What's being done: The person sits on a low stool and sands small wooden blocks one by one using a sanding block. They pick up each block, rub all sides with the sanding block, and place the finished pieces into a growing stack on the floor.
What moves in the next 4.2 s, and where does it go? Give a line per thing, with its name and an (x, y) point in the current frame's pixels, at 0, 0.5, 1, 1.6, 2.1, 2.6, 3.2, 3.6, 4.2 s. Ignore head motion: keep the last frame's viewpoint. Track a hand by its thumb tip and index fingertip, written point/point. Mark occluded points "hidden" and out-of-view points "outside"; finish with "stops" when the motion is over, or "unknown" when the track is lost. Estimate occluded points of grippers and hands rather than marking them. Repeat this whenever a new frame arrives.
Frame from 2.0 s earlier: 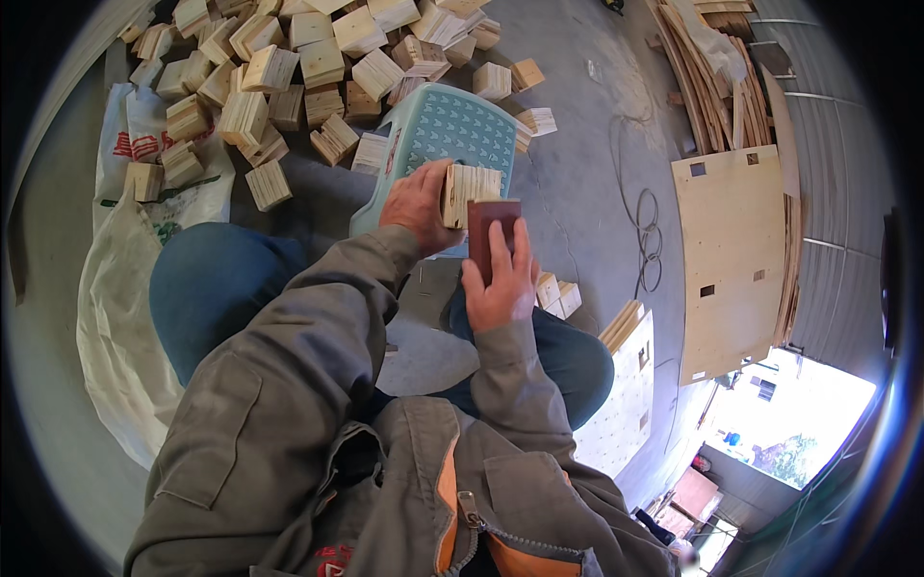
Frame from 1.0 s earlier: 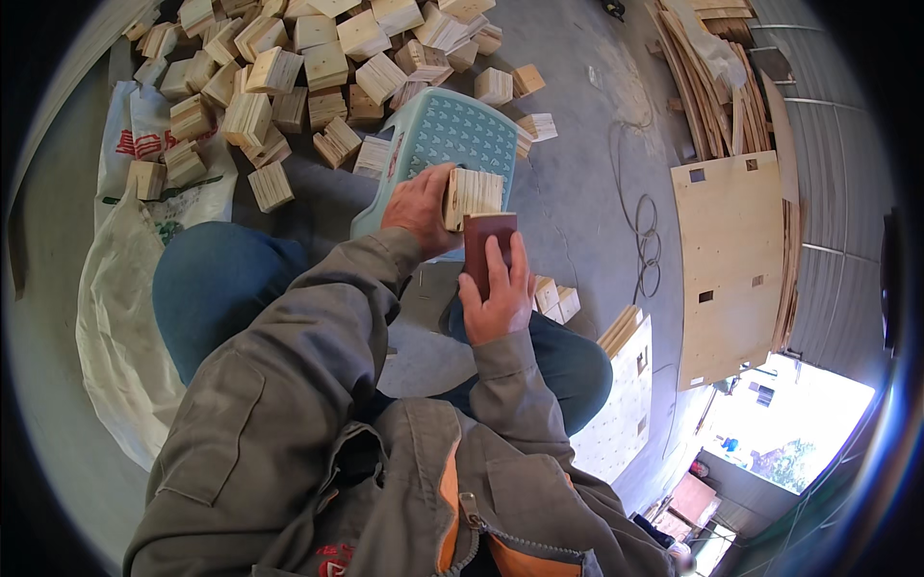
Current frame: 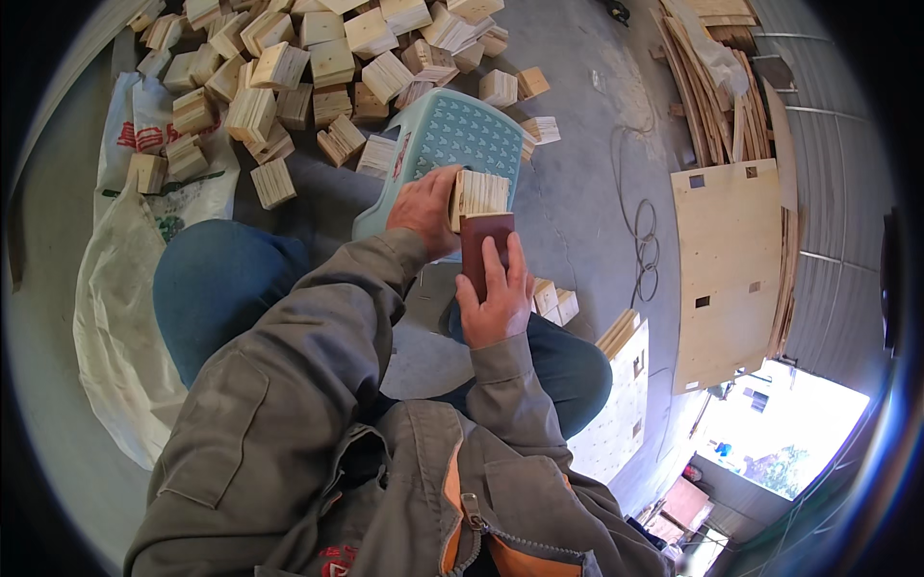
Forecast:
small layered wooden block: (481, 199) (472, 203) (481, 199) (473, 202) (480, 199) (477, 202) (481, 193) (465, 178) (485, 190)
dark red sanding block: (487, 252) (506, 152) (484, 252) (501, 149) (484, 259) (516, 157) (608, 242) (590, 245) (586, 244)
left hand: (469, 225)/(458, 167) (466, 232)/(458, 167) (468, 223)/(457, 167) (465, 231)/(458, 167) (470, 226)/(458, 167) (466, 233)/(458, 166) (487, 211)/(464, 164) (481, 177)/(468, 175) (463, 212)/(478, 151)
right hand: (463, 282)/(488, 239) (486, 176)/(510, 141) (462, 281)/(482, 238) (481, 174)/(503, 136) (463, 290)/(484, 247) (500, 182)/(523, 148) (590, 253)/(618, 229) (580, 255)/(612, 231) (577, 258)/(609, 231)

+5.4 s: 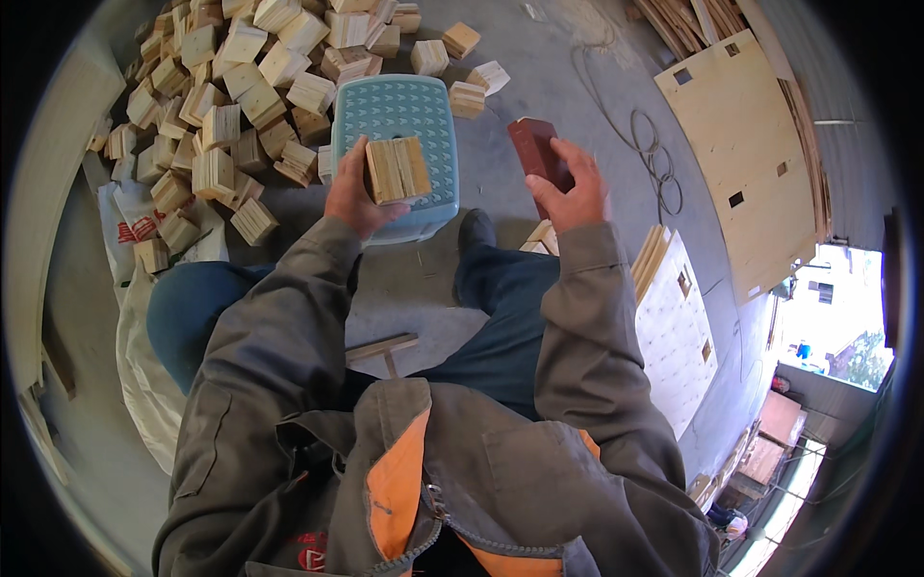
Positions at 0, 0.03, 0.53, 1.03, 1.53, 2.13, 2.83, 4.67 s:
dark red sanding block: (539, 160) (536, 161) (423, 200) (427, 91) (445, 198) (431, 139) (426, 121) (424, 151)
left hand: (402, 210)/(361, 137) (402, 210)/(362, 138) (416, 196)/(376, 145) stops
right hand: (528, 182)/(553, 143) (524, 184)/(549, 143) (412, 238)/(420, 189) (415, 111)/(430, 78) (442, 227)/(447, 182) (423, 171)/(429, 127) (412, 156)/(421, 114) (413, 182)/(421, 139)

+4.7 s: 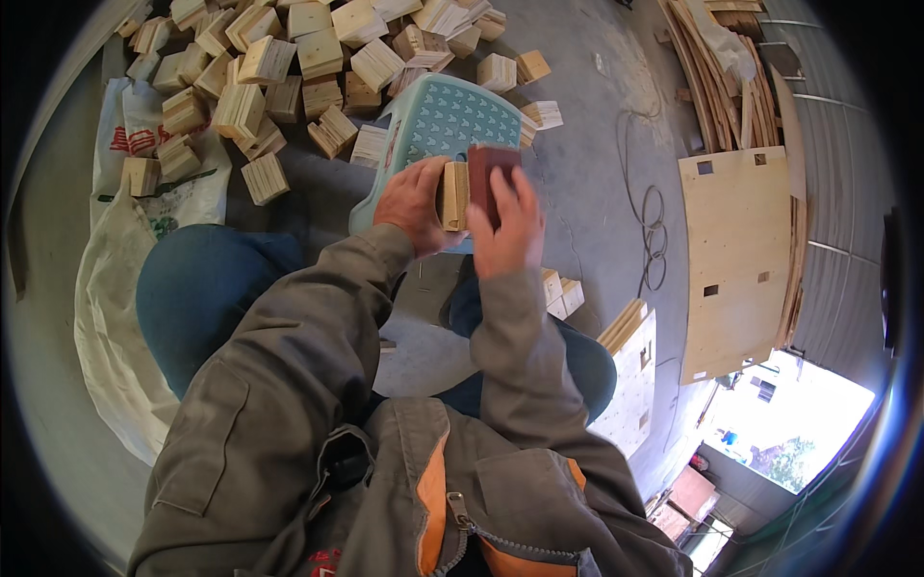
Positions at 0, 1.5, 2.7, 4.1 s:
dark red sanding block: (494, 186) (504, 188) (497, 137) (492, 231)
right hand: (470, 212)/(495, 173) (479, 212)/(500, 172) (482, 158)/(503, 125) (468, 259)/(495, 217)

